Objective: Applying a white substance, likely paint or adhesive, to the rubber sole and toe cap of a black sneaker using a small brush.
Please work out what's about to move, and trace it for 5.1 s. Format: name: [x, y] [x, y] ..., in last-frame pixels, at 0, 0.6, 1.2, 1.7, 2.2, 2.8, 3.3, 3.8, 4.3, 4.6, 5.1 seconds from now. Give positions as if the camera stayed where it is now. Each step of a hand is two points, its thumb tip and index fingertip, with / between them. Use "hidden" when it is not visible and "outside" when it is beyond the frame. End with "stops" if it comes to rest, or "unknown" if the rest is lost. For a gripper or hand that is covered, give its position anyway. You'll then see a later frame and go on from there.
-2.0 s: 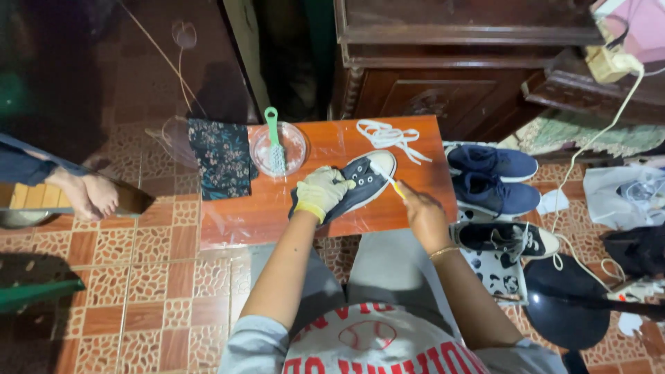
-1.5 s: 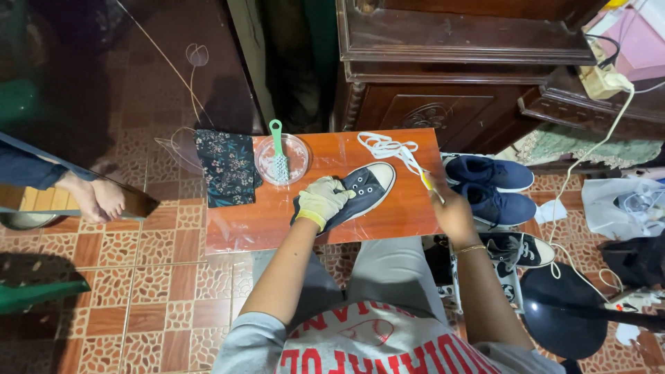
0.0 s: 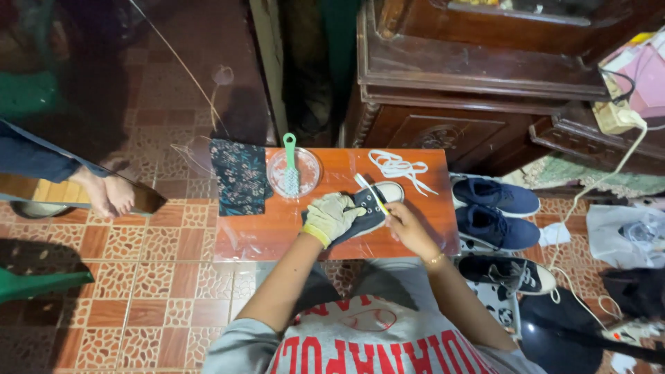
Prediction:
black high-top sneaker without laces: [361, 210] [359, 214] [358, 215] [359, 215] [355, 214] [353, 216] [352, 216] [360, 223] stops
yellow and white toothbrush: [376, 198] [363, 232] [380, 227] [351, 236] [353, 229] [333, 235] [368, 212] [372, 234] [373, 223] [350, 235] [387, 216]
left hand: [359, 208]/[352, 208] [336, 215]/[346, 199] [334, 217]/[345, 199] [331, 212]/[342, 202] [303, 200]/[305, 187] [312, 220]/[311, 201] [319, 222]/[313, 201] [343, 236]/[341, 233] [344, 241]/[341, 244] [343, 242]/[338, 243] [339, 255]/[314, 217]
right hand: [389, 216]/[382, 206] [379, 249]/[369, 236] [395, 245]/[386, 232] [368, 249]/[357, 239] [371, 246]/[361, 235] [351, 252]/[340, 241] [382, 233]/[376, 225] [390, 255]/[384, 246] [386, 234]/[382, 239] [364, 255]/[361, 251] [400, 236]/[393, 232]

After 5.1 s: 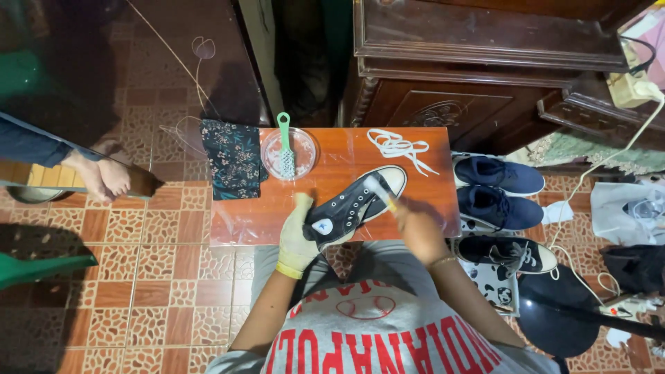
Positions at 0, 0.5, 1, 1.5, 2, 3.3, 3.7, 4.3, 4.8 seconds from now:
yellow and white toothbrush: [384, 196] [405, 191] [390, 198] [327, 156] [325, 153] [362, 198] [385, 206] [377, 220] [380, 221]
left hand: [335, 236]/[309, 197] [339, 233]/[321, 209] [332, 231]/[327, 208] [330, 205]/[323, 190] [329, 211]/[334, 200] [328, 219]/[305, 183] [332, 219]/[317, 187] stops
right hand: [397, 217]/[391, 213] [411, 205]/[406, 188] [399, 211]/[394, 201] [349, 172]/[344, 161] [344, 167]/[339, 161] [381, 221]/[371, 205] [389, 229]/[378, 208] [391, 239]/[385, 229] [390, 237]/[379, 217]

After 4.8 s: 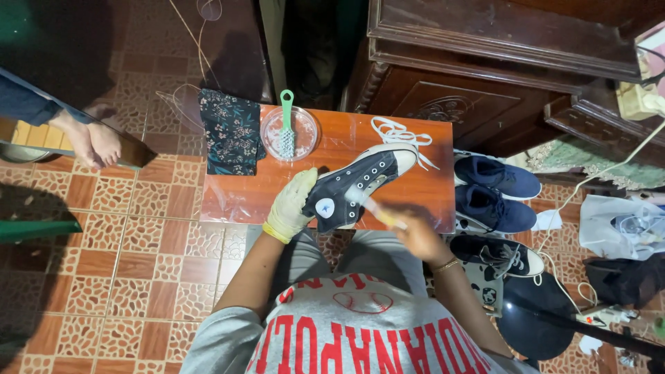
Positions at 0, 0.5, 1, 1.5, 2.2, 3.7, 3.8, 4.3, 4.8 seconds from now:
yellow and white toothbrush: [375, 210] [366, 202] [363, 210] [354, 210] [380, 189] [403, 166] [385, 176] [372, 188] [370, 201]
left hand: [325, 206]/[316, 173] [325, 208]/[316, 172] [323, 210]/[318, 173] [325, 208]/[320, 178] [326, 204]/[326, 184] stops
right hand: [384, 227]/[375, 206] [377, 222]/[369, 198] [379, 230]/[364, 210] [370, 221]/[369, 219] [401, 203]/[401, 202] [410, 180]/[416, 188] [399, 191]/[393, 196] [383, 202]/[385, 207] [385, 217]/[383, 217]

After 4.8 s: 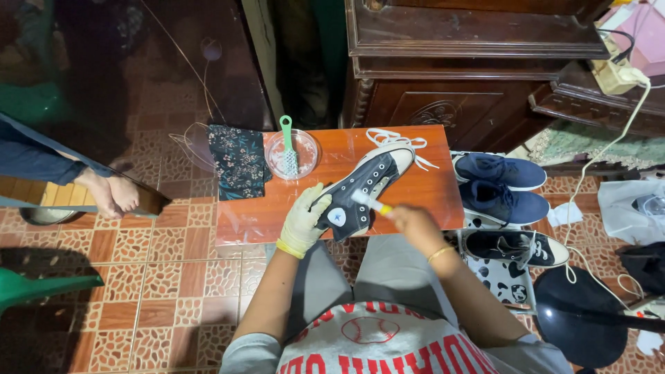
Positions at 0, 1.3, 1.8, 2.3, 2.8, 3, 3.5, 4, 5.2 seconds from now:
black high-top sneaker without laces: [361, 190] [356, 189] [356, 187] [358, 193] [361, 201] [364, 197] [364, 202] [361, 202] [346, 193]
yellow and white toothbrush: [376, 206] [361, 228] [388, 205] [413, 156] [420, 167] [357, 209] [360, 209] [411, 170] [409, 183]
left hand: [334, 215]/[332, 194] [332, 220]/[314, 181] [328, 215]/[312, 177] [329, 228]/[320, 182] [332, 216]/[329, 184] [332, 220]/[317, 183] [330, 222]/[317, 188] [340, 210]/[334, 210] [312, 212]/[300, 185]
right hand: [393, 218]/[392, 219] [377, 237]/[376, 235] [401, 216]/[401, 217] [421, 172]/[417, 184] [430, 182]/[428, 180] [368, 221]/[382, 224] [378, 220]/[386, 223] [420, 184]/[428, 186] [417, 194]/[420, 201]

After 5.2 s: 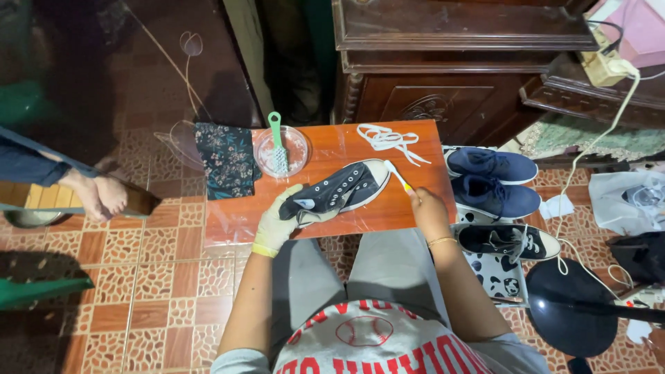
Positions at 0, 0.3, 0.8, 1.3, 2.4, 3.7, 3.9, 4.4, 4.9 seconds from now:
black high-top sneaker without laces: [338, 192] [338, 192] [338, 191] [337, 192] [322, 193] [330, 190] stops
yellow and white toothbrush: [402, 181] [403, 183] [401, 194] [393, 204] [320, 164] [375, 198] stops
left hand: [304, 212]/[291, 184] [303, 211]/[290, 184] [302, 209]/[289, 183] [302, 209]/[289, 183] [304, 213]/[293, 190] [300, 192]/[294, 187] [300, 194]/[295, 188] [300, 194]/[295, 189] [302, 206]/[298, 189]
right hand: [410, 192]/[413, 199] [411, 193]/[414, 203] [408, 205]/[410, 213] [401, 214]/[404, 219] [342, 156]/[339, 160] [389, 210]/[381, 198] [386, 212]/[385, 203] stops

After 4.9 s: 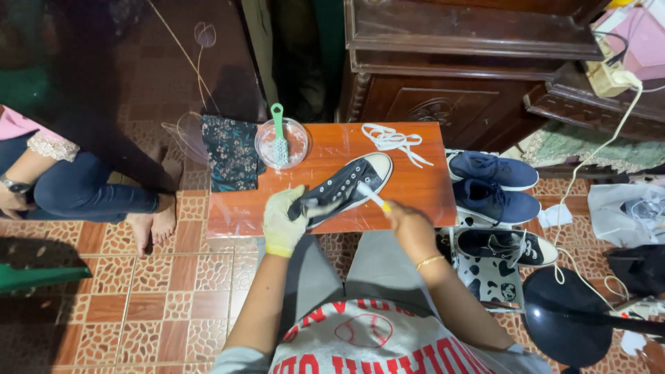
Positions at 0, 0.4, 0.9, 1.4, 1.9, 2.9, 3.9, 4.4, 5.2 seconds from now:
yellow and white toothbrush: [377, 199] [372, 199] [383, 188] [379, 187] [377, 177] [372, 171] [364, 183] [375, 165] [366, 169]
left hand: [307, 203]/[303, 186] [314, 186]/[304, 185] [311, 182]/[306, 182] [310, 182]/[306, 183] [328, 211]/[326, 204] stops
right hand: [385, 215]/[386, 200] [381, 214]/[381, 202] [389, 203]/[389, 191] [389, 201]/[386, 191] [394, 186]/[388, 180] [384, 181]/[385, 179] [378, 192]/[380, 189] [389, 176]/[392, 176] [378, 175]/[383, 178]

